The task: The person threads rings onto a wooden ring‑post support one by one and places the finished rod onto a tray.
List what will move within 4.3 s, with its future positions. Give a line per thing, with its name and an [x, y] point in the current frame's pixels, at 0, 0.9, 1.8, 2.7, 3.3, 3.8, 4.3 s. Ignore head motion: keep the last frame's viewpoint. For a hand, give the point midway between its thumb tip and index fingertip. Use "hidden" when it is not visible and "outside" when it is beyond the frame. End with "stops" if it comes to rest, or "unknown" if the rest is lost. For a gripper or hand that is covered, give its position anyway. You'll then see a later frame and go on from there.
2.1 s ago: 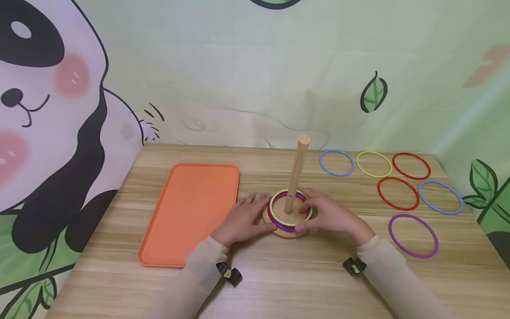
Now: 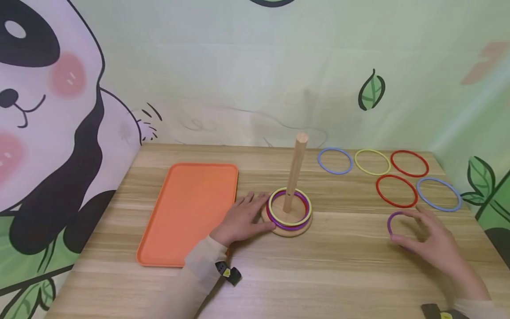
purple plastic ring: [412, 233] [415, 234] [421, 227] [416, 215] [411, 207] [409, 201] [406, 195]
right hand: [383, 220] [408, 245] [407, 240] [404, 227] [401, 220] [400, 212] [398, 210]

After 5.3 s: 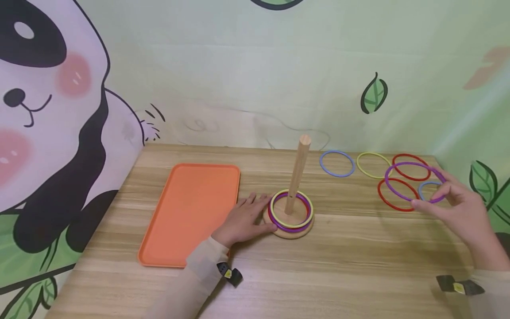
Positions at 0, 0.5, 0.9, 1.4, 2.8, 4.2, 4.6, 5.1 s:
purple plastic ring: [416, 183] [416, 172] [416, 165] [410, 161] [402, 150] [373, 128] [357, 127] [350, 124]
right hand: [408, 198] [407, 190] [408, 186] [403, 183] [399, 172] [373, 153] [358, 150] [350, 146]

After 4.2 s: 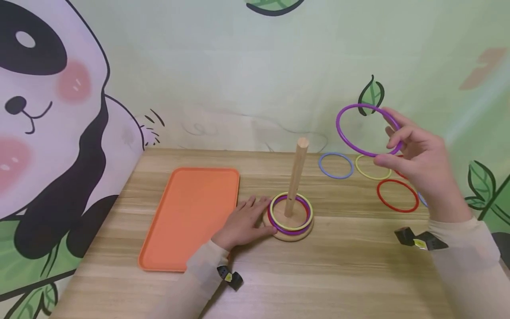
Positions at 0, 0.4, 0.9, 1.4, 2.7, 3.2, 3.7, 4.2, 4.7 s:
purple plastic ring: [370, 130] [353, 129] [347, 126] [334, 128] [316, 139] [311, 143] [306, 150] [304, 157] [303, 163]
right hand: [370, 155] [355, 151] [347, 148] [336, 148] [322, 159] [320, 164] [315, 170] [312, 176] [311, 182]

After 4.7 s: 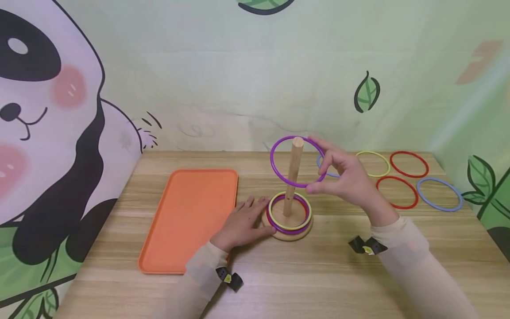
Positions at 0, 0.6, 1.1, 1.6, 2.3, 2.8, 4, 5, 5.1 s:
purple plastic ring: [299, 162] [297, 166] [297, 168] [297, 173] [296, 182] [295, 189] [291, 202] stops
right hand: [307, 181] [306, 184] [306, 186] [304, 191] [303, 198] [302, 203] [296, 216] stops

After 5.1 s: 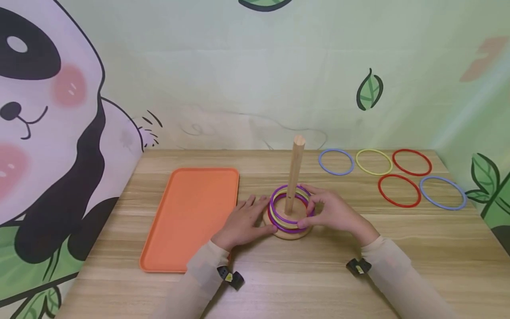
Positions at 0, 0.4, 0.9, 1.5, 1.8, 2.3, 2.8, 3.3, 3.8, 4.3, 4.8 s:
red plastic ring: [400, 191] [400, 191] [400, 191] [400, 191] [400, 191] [399, 191] [392, 191] [387, 198] [384, 195] stops
right hand: [298, 216] [296, 217] [292, 211] [327, 188] [352, 185] [378, 191] [371, 201] [369, 209] [366, 205] [368, 204] [372, 202]

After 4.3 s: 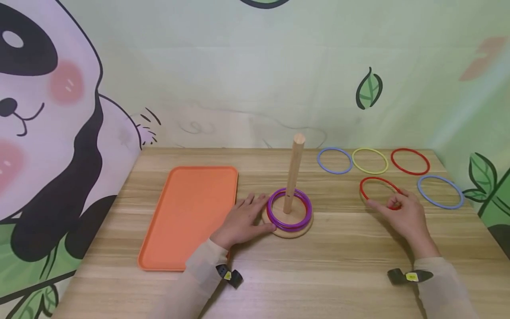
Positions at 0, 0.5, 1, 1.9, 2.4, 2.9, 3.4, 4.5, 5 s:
red plastic ring: [382, 193] [381, 193] [381, 191] [378, 188] [376, 184] [377, 177] [376, 175] [377, 162] [375, 157]
right hand: [366, 203] [370, 201] [370, 201] [368, 199] [369, 194] [369, 189] [370, 186] [372, 175] [370, 171]

